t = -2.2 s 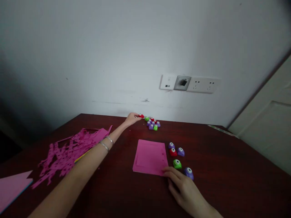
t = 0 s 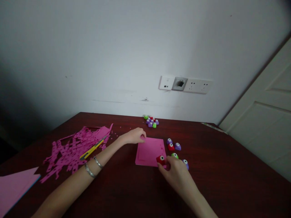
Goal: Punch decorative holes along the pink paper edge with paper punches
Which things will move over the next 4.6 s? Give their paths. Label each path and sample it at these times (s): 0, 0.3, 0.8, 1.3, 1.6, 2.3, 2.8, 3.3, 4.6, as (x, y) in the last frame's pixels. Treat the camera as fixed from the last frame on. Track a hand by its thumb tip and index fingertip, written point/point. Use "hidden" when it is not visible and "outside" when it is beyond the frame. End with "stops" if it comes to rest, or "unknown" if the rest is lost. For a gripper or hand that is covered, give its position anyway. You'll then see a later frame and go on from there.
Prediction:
red paper punch: (161, 160) (164, 165) (164, 165) (166, 163) (168, 161) (168, 160) (167, 160) (169, 159) (163, 161)
right hand: (161, 162)/(165, 168) (163, 166)/(167, 172) (163, 167)/(168, 174) (166, 165)/(172, 173) (167, 163)/(173, 171) (166, 161)/(172, 170) (166, 162)/(172, 170) (167, 160)/(173, 169) (163, 163)/(165, 167)

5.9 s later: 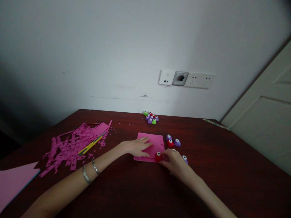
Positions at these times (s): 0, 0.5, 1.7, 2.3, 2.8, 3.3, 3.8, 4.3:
left hand: (151, 157)/(153, 144) (150, 158)/(153, 143) (163, 154)/(156, 160) (161, 156)/(153, 161) (163, 157)/(151, 160) (162, 157)/(152, 160) (149, 150)/(150, 145) (150, 161)/(152, 146)
right hand: (162, 160)/(160, 159) (160, 161)/(160, 159) (157, 155)/(163, 160) (157, 157)/(162, 160) (158, 157)/(161, 160) (156, 155)/(163, 161) (156, 157)/(164, 164) (155, 158)/(160, 161)

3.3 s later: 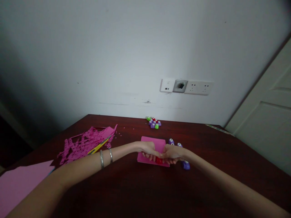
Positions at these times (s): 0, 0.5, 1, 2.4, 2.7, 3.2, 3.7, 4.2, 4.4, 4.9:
red paper punch: (159, 160) (160, 158) (159, 158) (164, 155) (164, 155) (166, 155) (185, 142) (189, 150) stops
small pink paper square with punched holes: (154, 150) (154, 149) (154, 149) (156, 142) (157, 142) (156, 140) (154, 144) (153, 146) stops
left hand: (164, 158)/(155, 162) (152, 152)/(153, 148) (153, 162)/(154, 148) (150, 141)/(149, 141) (150, 140)/(148, 141) (149, 139)/(148, 140) (147, 141)/(145, 142) (147, 143)/(147, 143) (148, 145)/(146, 143) (147, 146)/(146, 137)
right hand: (158, 157)/(165, 162) (158, 159)/(166, 165) (158, 160)/(163, 163) (164, 157)/(166, 158) (164, 157)/(167, 159) (165, 157)/(169, 161) (181, 144)/(187, 150) (187, 151)/(192, 156) (186, 151)/(193, 157) (187, 152)/(194, 159)

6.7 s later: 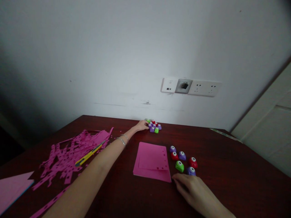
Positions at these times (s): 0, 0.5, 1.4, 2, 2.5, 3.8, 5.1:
purple paper punch: (150, 126) (149, 126) (150, 155) (154, 163) (157, 165) (166, 165) (169, 162)
small pink paper square with punched holes: (152, 158) (152, 158) (152, 158) (152, 158) (152, 158) (152, 154) (156, 147)
left hand: (149, 129)/(150, 127) (149, 128)/(148, 127) (148, 156)/(151, 151) (151, 165)/(155, 159) (147, 155)/(150, 151) (145, 144)/(143, 144) (145, 138)/(145, 139)
right hand: (176, 180)/(175, 187) (176, 181)/(173, 187) (171, 176)/(166, 172) (158, 168)/(159, 170) (158, 167)/(163, 174) (166, 170)/(171, 177) (167, 166)/(174, 175)

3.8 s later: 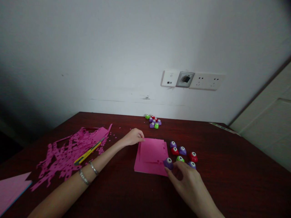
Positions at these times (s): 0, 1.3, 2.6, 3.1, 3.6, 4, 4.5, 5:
purple paper punch: (168, 163) (171, 159) (164, 164) (163, 165) (164, 163) (163, 164) (161, 165) (161, 166)
small pink paper square with punched holes: (152, 151) (157, 143) (158, 152) (157, 152) (155, 149) (158, 152) (157, 154) (155, 155)
left hand: (146, 141)/(144, 141) (146, 135)/(145, 135) (148, 142)/(147, 142) (148, 142)/(146, 142) (146, 140)/(145, 140) (148, 142)/(147, 142) (149, 144)/(147, 145) (151, 164)/(150, 146)
right hand: (168, 167)/(172, 173) (169, 163)/(175, 172) (163, 168)/(169, 175) (162, 169)/(167, 176) (163, 168)/(168, 174) (162, 168)/(168, 174) (160, 169)/(166, 174) (165, 171)/(167, 166)

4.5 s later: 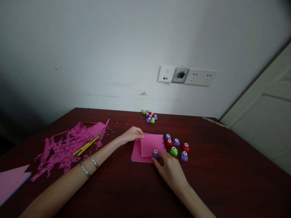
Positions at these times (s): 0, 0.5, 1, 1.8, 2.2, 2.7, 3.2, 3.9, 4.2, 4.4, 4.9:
left hand: (145, 137)/(143, 137) (147, 153)/(146, 139) (145, 160)/(149, 139) (146, 158)/(150, 143) (151, 143)/(145, 149) (156, 143)/(149, 155) (149, 143)/(144, 152) (156, 153)/(147, 159) (157, 152)/(146, 157) (157, 152)/(145, 156) (149, 143)/(146, 141)
right hand: (155, 158)/(160, 162) (160, 160)/(161, 155) (158, 159)/(158, 160) (157, 148)/(157, 148) (152, 149)/(162, 157) (151, 150)/(160, 159) (150, 150)/(161, 158) (150, 152)/(157, 158) (151, 152)/(156, 156) (148, 151)/(156, 156) (149, 150)/(160, 157)

